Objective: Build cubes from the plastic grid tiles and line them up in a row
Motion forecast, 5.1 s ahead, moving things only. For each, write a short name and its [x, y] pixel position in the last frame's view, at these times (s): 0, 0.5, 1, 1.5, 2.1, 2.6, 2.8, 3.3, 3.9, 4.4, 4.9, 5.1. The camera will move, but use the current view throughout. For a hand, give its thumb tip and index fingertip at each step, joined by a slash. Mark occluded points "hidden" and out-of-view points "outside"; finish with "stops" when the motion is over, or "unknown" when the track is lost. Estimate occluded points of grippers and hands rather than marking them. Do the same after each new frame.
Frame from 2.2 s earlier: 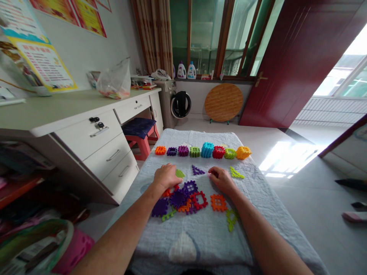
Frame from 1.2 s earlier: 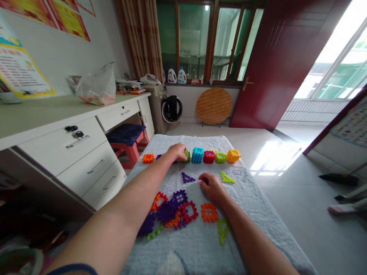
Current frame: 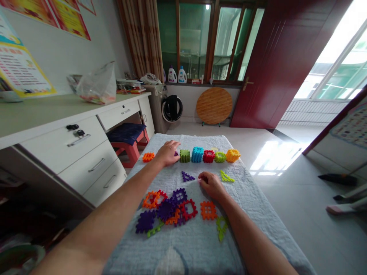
solid dark purple square tile: [146, 222] [146, 222] [153, 203] [152, 203] [152, 203] [152, 203] [152, 203] [154, 201] [164, 175] [173, 172] stops
solid dark purple square tile: [166, 210] [166, 210] [170, 196] [168, 195] [170, 193] [172, 175] stops
green square frame tile: [155, 228] [155, 228] [161, 209] [159, 206] stops
left hand: [179, 158]/[182, 146] [145, 217]/[150, 193] [155, 214]/[160, 195] [152, 213]/[156, 198] [167, 201]/[170, 197] [163, 177]/[167, 169] [152, 207]/[154, 195] [153, 212]/[155, 198] [162, 184]/[166, 171] [172, 181]/[174, 170] [172, 181]/[174, 173] [171, 181]/[174, 173]

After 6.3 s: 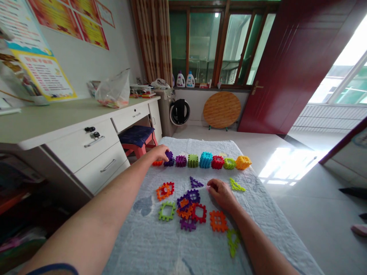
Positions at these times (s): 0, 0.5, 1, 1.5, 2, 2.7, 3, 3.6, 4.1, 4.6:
dark purple window tile: [184, 203] [184, 203] [184, 203] [184, 203] [184, 203] [184, 199] [184, 190] [182, 187] hidden hidden
orange window tile: [185, 211] [185, 211] [185, 211] [185, 211] [185, 211] [188, 204] [184, 195] [180, 207] stops
left hand: [167, 160]/[170, 155] [168, 165]/[173, 156] [166, 167]/[173, 154] [167, 166]/[171, 161] [171, 163]/[176, 150] [184, 210]/[188, 202] [182, 197]/[186, 198] [180, 183]/[184, 181] [195, 199]/[194, 191] [195, 199]/[198, 195]

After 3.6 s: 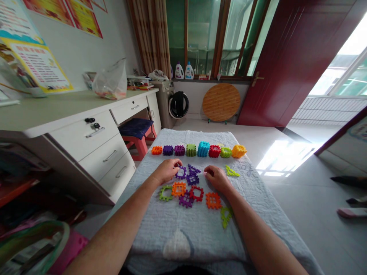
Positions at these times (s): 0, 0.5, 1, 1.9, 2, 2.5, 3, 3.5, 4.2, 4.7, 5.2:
dark purple window tile: [193, 180] [193, 180] [195, 181] [178, 162] [180, 167] [183, 171] [182, 170] [168, 145] stops
dark purple window tile: [181, 173] hidden hidden [180, 173] [180, 173] [183, 174] [183, 173] [169, 147] stops
left hand: [178, 169]/[182, 167] [193, 183]/[191, 176] [192, 182]/[195, 179] [175, 169]/[179, 159] [175, 173]/[180, 163] [177, 177]/[183, 170] [179, 177]/[182, 170] [165, 150]/[169, 146] [164, 152]/[171, 146] [174, 174]/[180, 167] [179, 188]/[185, 182]

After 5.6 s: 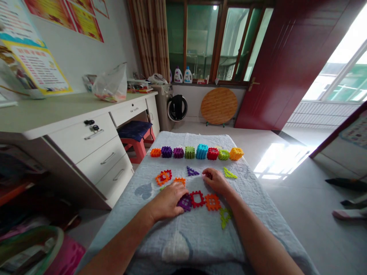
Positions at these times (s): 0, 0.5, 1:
violet window tile: [185, 202] [182, 196] [178, 149]
left hand: [184, 212]/[190, 198] [178, 204]/[188, 191] [177, 153]/[179, 145]

